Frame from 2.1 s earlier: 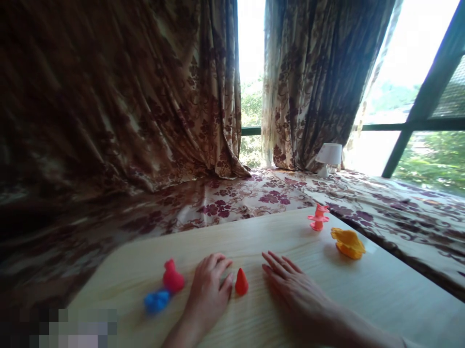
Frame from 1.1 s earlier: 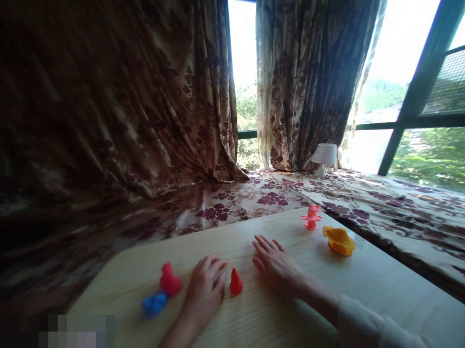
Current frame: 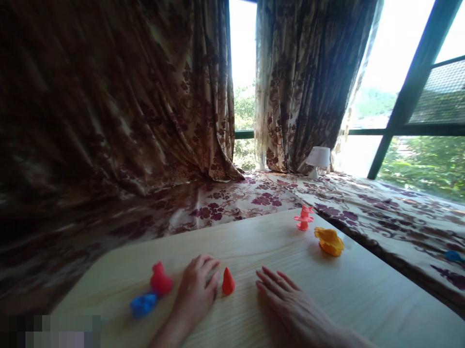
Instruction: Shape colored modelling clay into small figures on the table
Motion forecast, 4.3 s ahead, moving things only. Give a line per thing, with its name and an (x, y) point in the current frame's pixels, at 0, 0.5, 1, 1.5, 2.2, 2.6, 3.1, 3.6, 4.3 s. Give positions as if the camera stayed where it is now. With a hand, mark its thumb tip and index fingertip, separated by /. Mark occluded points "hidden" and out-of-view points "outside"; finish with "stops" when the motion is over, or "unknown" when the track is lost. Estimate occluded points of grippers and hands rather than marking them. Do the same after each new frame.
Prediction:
red clay ball shaped into a round cap: (265, 269) (253, 263) (240, 255) (209, 270) (212, 268) (216, 268) (218, 267) (215, 267) (215, 270)
left hand: (216, 271)/(222, 264) (216, 269)/(221, 263) (203, 237)/(213, 231) (206, 260)/(217, 260) (206, 266)/(213, 258) (211, 275)/(214, 259) (215, 281)/(216, 262) (212, 277)/(215, 265) (210, 280)/(212, 269)
right hand: (267, 303)/(251, 279) (265, 292)/(253, 271) (248, 266)/(240, 244) (219, 273)/(206, 262) (218, 275)/(209, 262) (219, 274)/(208, 257) (218, 273)/(212, 262) (219, 270)/(210, 260) (222, 269)/(209, 269)

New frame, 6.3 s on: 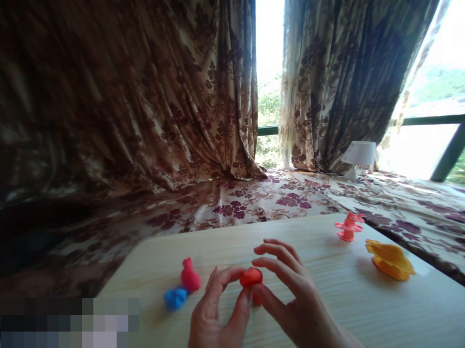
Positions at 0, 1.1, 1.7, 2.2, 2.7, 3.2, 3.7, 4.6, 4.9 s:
left hand: (246, 287)/(241, 270) (243, 290)/(246, 268) (246, 288)/(248, 271) (248, 291)/(251, 272) (247, 291)/(251, 269) (243, 285)/(241, 270) (251, 288)/(251, 277) (245, 285)/(241, 273) (248, 291)/(249, 272)
right hand: (257, 280)/(253, 267) (258, 280)/(248, 272) (258, 281)/(252, 266) (262, 280)/(248, 275) stops

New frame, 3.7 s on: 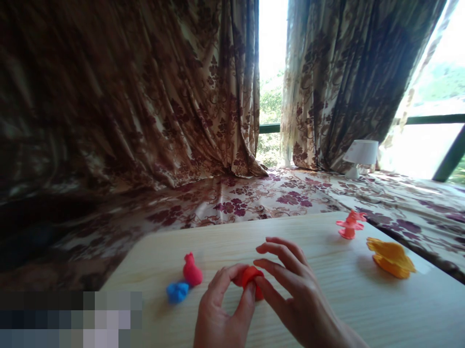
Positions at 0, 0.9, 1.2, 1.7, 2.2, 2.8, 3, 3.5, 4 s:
left hand: (252, 282)/(253, 272) (247, 279)/(243, 268) (250, 285)/(251, 267) (254, 284)/(256, 274) (253, 282)/(248, 268) (256, 285)/(254, 266) stops

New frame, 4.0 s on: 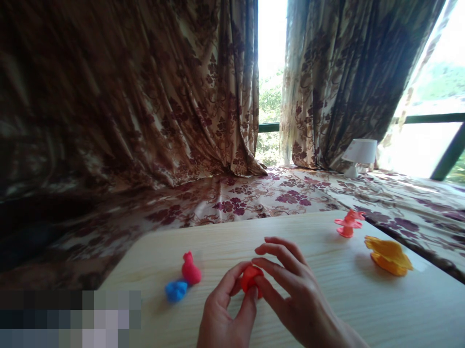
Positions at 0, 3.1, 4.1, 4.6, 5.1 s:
left hand: (254, 280)/(252, 263) (248, 291)/(252, 261) (253, 277)/(255, 263) stops

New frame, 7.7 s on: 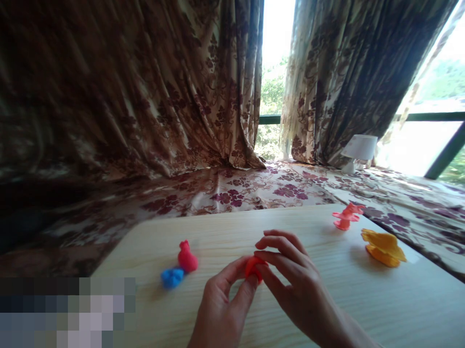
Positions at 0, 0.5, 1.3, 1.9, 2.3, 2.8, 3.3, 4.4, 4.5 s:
left hand: (260, 271)/(261, 253) (261, 268)/(265, 256) (249, 258)/(262, 255) (243, 258)/(251, 256) (248, 260)/(258, 262) (247, 258)/(254, 263) (246, 259)/(257, 259) (248, 261)/(259, 268) (249, 261)/(259, 266)

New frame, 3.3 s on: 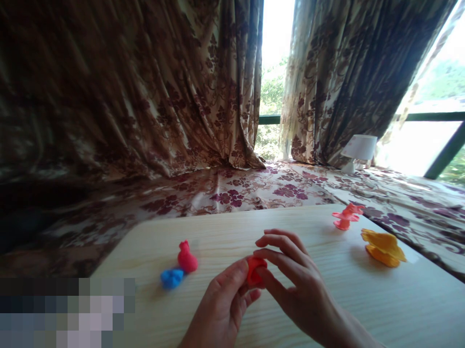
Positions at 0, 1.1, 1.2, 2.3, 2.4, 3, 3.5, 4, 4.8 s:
left hand: (246, 260)/(257, 260) (248, 261)/(259, 269) (249, 261)/(259, 266) (245, 259)/(253, 265) (245, 261)/(252, 263) (246, 260)/(254, 264) (245, 263)/(251, 261) (249, 260)/(257, 264) (245, 262)/(253, 260)
right hand: (261, 265)/(251, 255) (262, 269)/(249, 265) (261, 270)/(251, 259) (261, 268)/(248, 262) (260, 269)/(248, 259) (259, 268)/(247, 260) (260, 267)/(249, 261) (262, 269)/(251, 263) (260, 269)/(250, 265)

